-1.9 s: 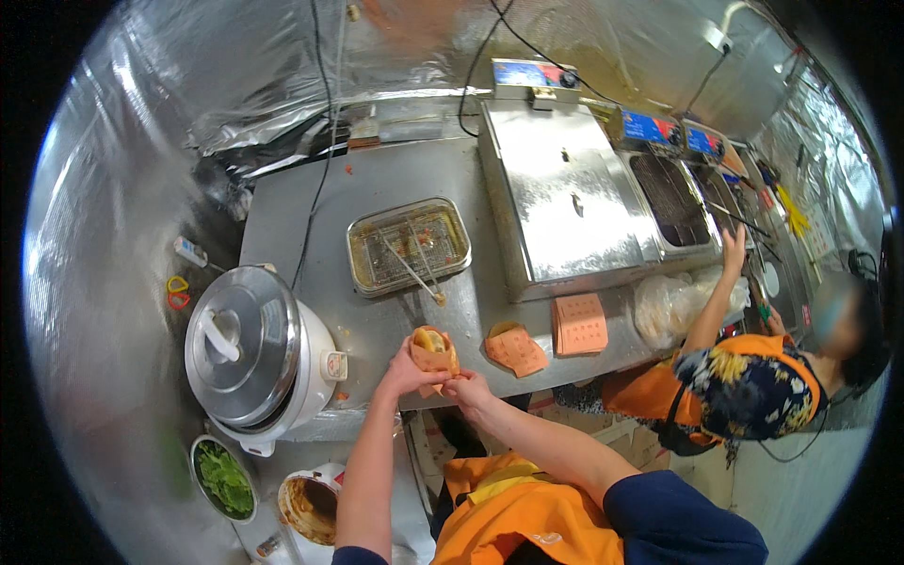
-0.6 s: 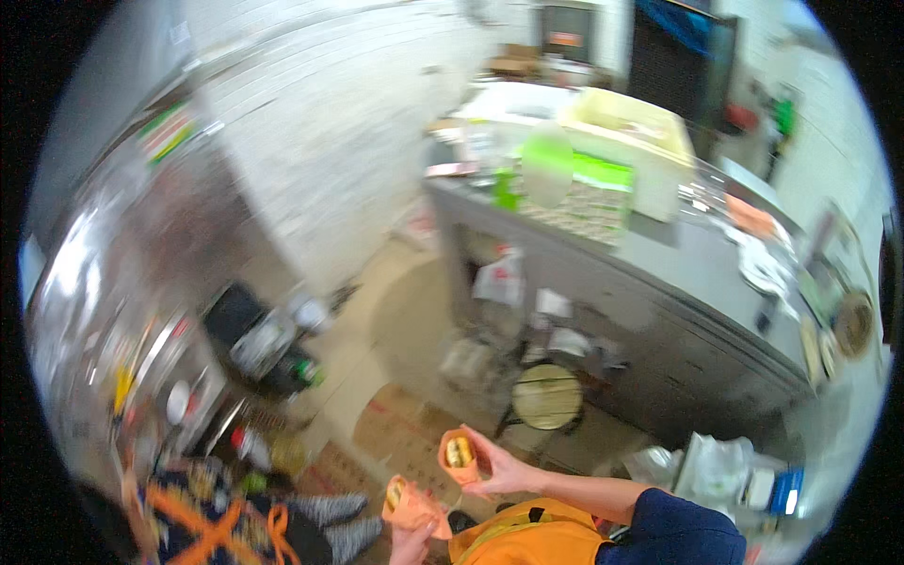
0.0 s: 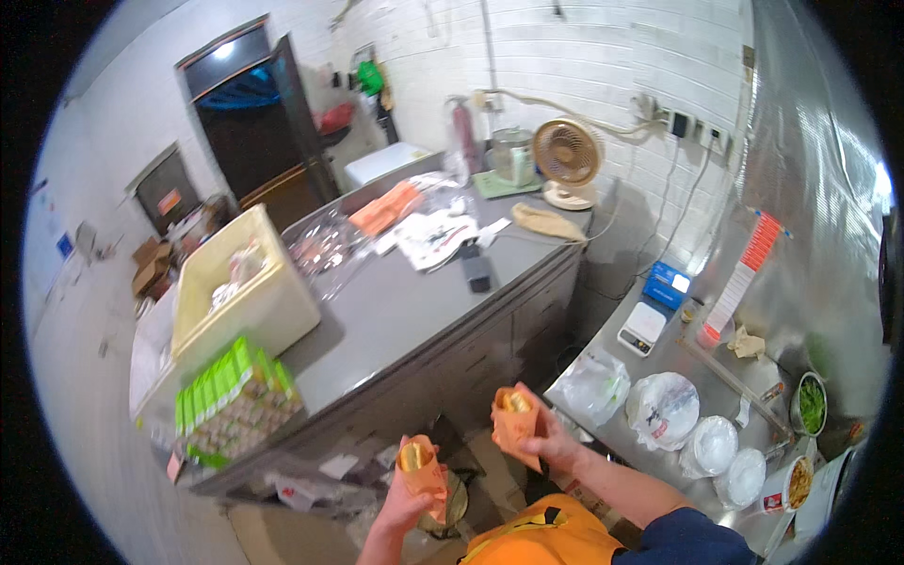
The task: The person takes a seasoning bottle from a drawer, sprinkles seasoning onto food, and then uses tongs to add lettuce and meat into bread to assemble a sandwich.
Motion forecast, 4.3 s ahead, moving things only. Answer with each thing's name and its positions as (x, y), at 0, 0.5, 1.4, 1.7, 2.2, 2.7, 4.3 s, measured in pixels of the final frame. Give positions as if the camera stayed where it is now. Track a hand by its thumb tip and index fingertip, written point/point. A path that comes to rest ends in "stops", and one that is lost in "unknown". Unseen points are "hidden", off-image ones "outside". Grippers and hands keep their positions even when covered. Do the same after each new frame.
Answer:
flatbread in orange paper sleeve: (421, 473) (517, 273) (526, 204) (515, 201) (516, 190) (526, 197) (520, 190)
flatbread in orange paper sleeve: (517, 424) (578, 259) (555, 211) (551, 203) stops
left hand: (434, 491)/(405, 439) (518, 259)/(529, 266) (526, 193)/(528, 192) (516, 189)/(529, 199) (515, 181)/(526, 184) (518, 184)/(517, 192) (521, 182)/(527, 180)
right hand: (524, 444)/(513, 390) (590, 250)/(568, 247) (551, 197)/(554, 201) (553, 188)/(549, 198) stops

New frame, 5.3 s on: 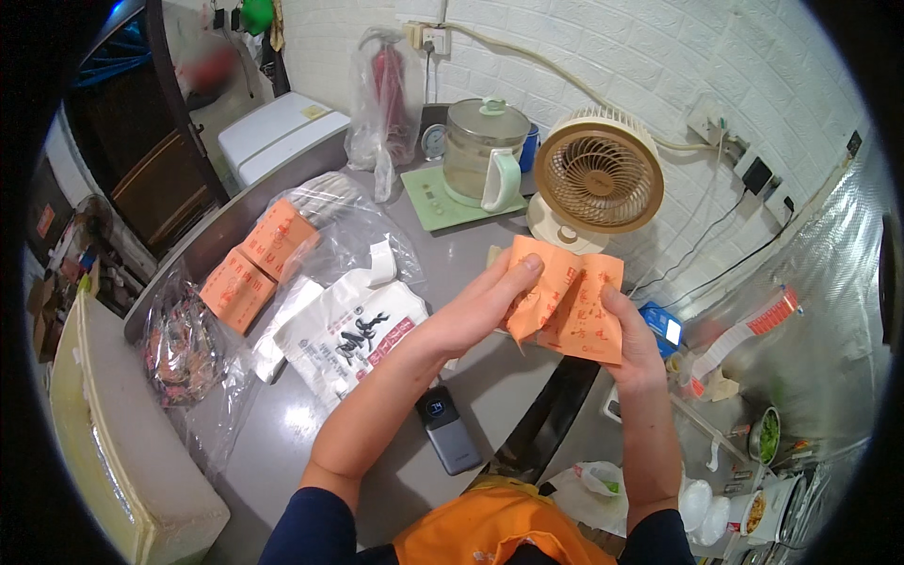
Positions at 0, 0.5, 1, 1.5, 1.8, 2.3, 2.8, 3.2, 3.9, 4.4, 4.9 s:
flatbread in orange paper sleeve: (540, 287) (540, 287) (535, 282) (542, 282) (549, 304) (533, 317) (527, 322) (525, 321) (543, 301) (544, 291) (541, 274)
flatbread in orange paper sleeve: (589, 308) (591, 308) (589, 304) (589, 308) (590, 332) (592, 338) (588, 330) (585, 326) (586, 322) (589, 309) (588, 290)
left hand: (540, 261)/(549, 261) (538, 260)/(524, 243) (545, 272)/(537, 249) (552, 285)/(518, 246) (564, 313)/(513, 250) (548, 300)/(544, 273) (531, 281)/(520, 255) (531, 278)/(534, 264) (546, 308)/(547, 281) (541, 286)/(543, 279) (536, 278)/(530, 264)
right hand: (607, 288)/(575, 274) (603, 288)/(575, 271) (609, 282)/(575, 271) (598, 287)/(571, 272) (595, 309)/(572, 282) (602, 320)/(576, 292) (594, 313)/(574, 286) (598, 301)/(567, 294) (599, 294)/(564, 287) (600, 280)/(568, 278) (602, 256)/(569, 257)

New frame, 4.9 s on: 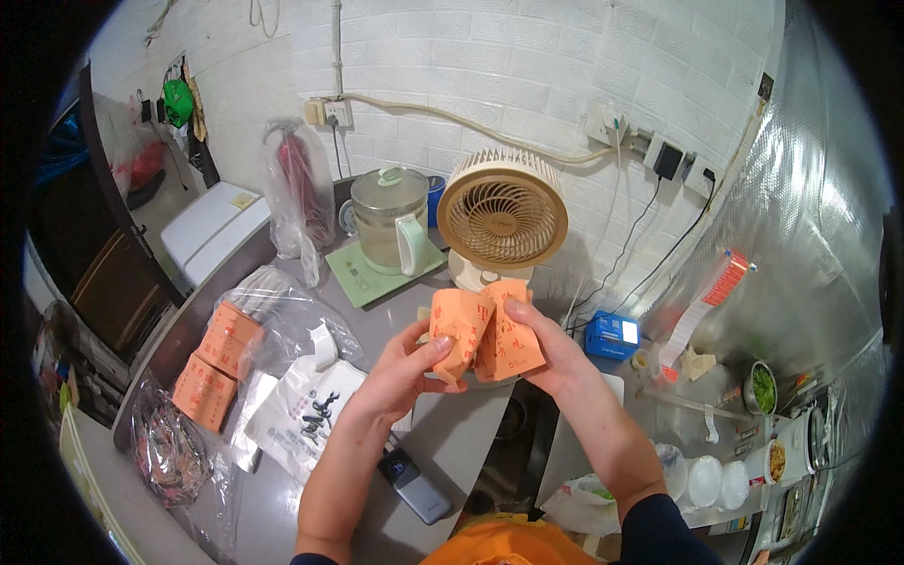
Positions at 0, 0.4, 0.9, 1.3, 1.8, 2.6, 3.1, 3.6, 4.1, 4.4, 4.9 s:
flatbread in orange paper sleeve: (458, 331) (452, 336) (450, 345) (455, 340) (453, 345) (671, 530) (717, 560) (758, 519) (770, 512) stops
flatbread in orange paper sleeve: (508, 332) (500, 339) (501, 336) (504, 339) (506, 343) (715, 501) outside (759, 540) (766, 533) stops
flatbread in orange paper sleeve: hidden hidden hidden hidden hidden (756, 562) (756, 562) (756, 562) (758, 559) outside (773, 546)
left hand: (447, 338)/(450, 321) (444, 340)/(454, 328) (428, 314)/(465, 325) (444, 317)/(469, 325) (442, 326)/(468, 331) (654, 426)/(644, 410) (725, 560)/(720, 552) (760, 529)/(759, 513) (767, 521)/(774, 502) (762, 538)/(770, 523) (753, 556)/(757, 530)
right hand: (511, 299)/(486, 304) (503, 309)/(480, 314) (497, 305)/(480, 314) (495, 306)/(478, 311) (496, 317)/(478, 320) (717, 506)/(702, 483) outside (758, 536)/(763, 549) (751, 554)/outside (741, 559)/outside (761, 550)/(777, 546)

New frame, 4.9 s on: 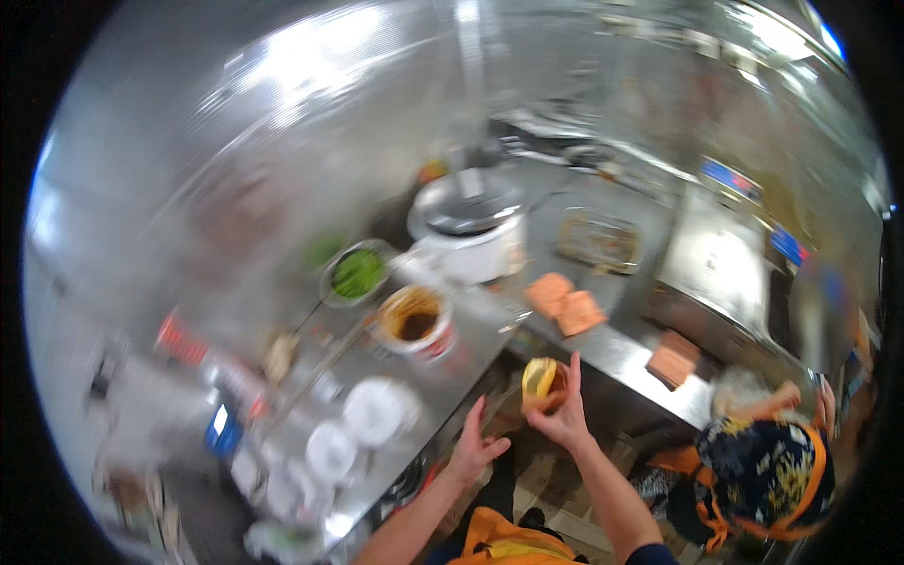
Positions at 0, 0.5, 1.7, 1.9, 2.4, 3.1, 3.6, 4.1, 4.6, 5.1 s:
flatbread in orange paper sleeve: (544, 384) outside (156, 537) (156, 534) (152, 526) (150, 522) stops
left hand: (506, 441)/(483, 399) outside/(307, 531) (154, 537)/(157, 527) (145, 530)/(154, 523) (136, 517)/(146, 513) (136, 512)/(146, 508) (135, 514)/(144, 507) (133, 509)/(140, 505) stops
right hand: (527, 410)/(576, 353) outside/(314, 528) outside/(217, 534) outside/(220, 532) outside/(235, 530) outside/(248, 529) outside/(252, 529) outside/(249, 531) (258, 564)/(253, 529) (314, 460)/(317, 445)

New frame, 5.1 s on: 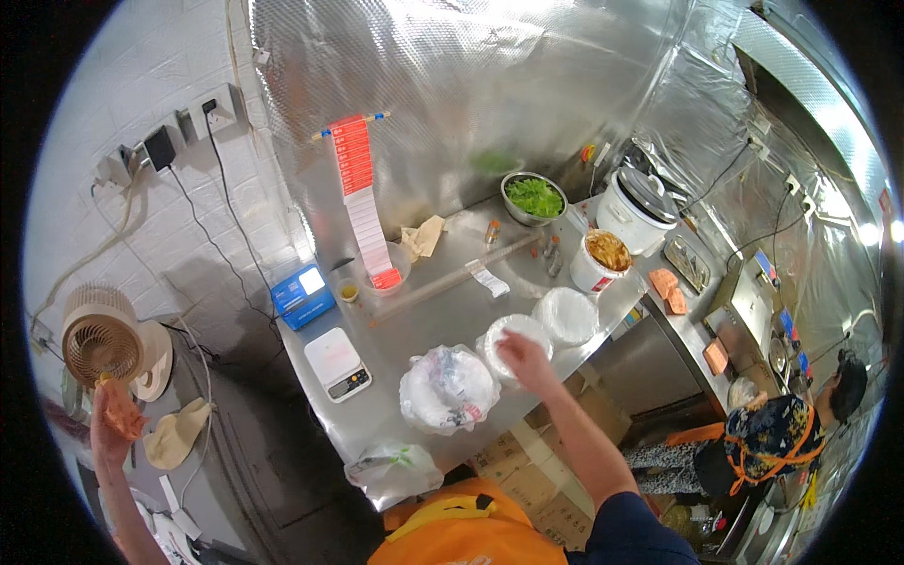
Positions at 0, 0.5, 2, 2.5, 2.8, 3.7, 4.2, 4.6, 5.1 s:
flatbread in orange paper sleeve: (120, 410) (104, 412) (108, 430) (109, 397) (118, 425) (131, 417) stops
left hand: (100, 384)/(115, 380) (114, 403)/(125, 405) (128, 432)/(122, 435) (121, 389)/(95, 373) (115, 400)/(117, 396) (105, 403)/(123, 390) (107, 405)/(125, 387) (106, 408)/(123, 386) (113, 392)/(133, 386)
right hand: (500, 353)/(502, 337) (501, 300)/(511, 288) (540, 309)/(549, 296) (549, 334)/(555, 319) (544, 345)/(550, 328) (537, 388)/(545, 372) (531, 397)/(538, 381) stops

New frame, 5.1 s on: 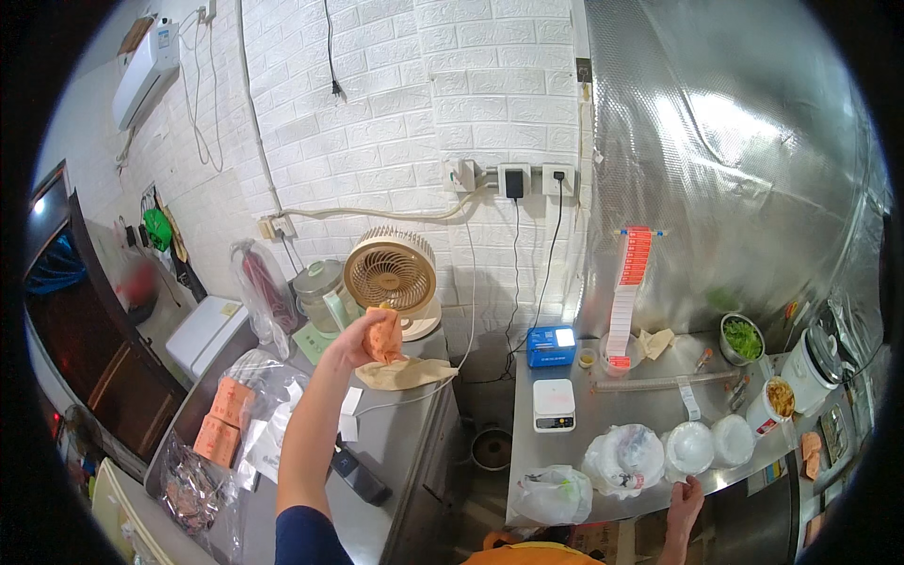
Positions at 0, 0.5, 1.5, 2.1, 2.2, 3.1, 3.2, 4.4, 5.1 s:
flatbread in orange paper sleeve: (381, 333) (380, 304) (370, 325) (345, 313) (335, 303) (785, 466) (789, 464) hidden (817, 421)
metal rice cooker lid: (825, 356) (825, 356) (825, 356) (825, 356) (825, 356) (825, 356) (825, 356) (822, 358) (837, 446)
left hand: (380, 309)/(395, 319) (359, 271)/(396, 284) (363, 297)/(376, 305) (363, 298)/(356, 283) (362, 283)/(351, 277) (779, 485)/(777, 464) (784, 483)/(782, 463) (799, 469)/(800, 452) (825, 425)/(814, 421)
right hand: (678, 486)/(686, 478) (674, 490)/(682, 484) (670, 491)/(674, 486) (662, 487)/(665, 485) (670, 489)/(675, 485) (779, 487)/(802, 454) (781, 484)/(805, 453) (821, 344)/(828, 337) (843, 443)/(848, 443)

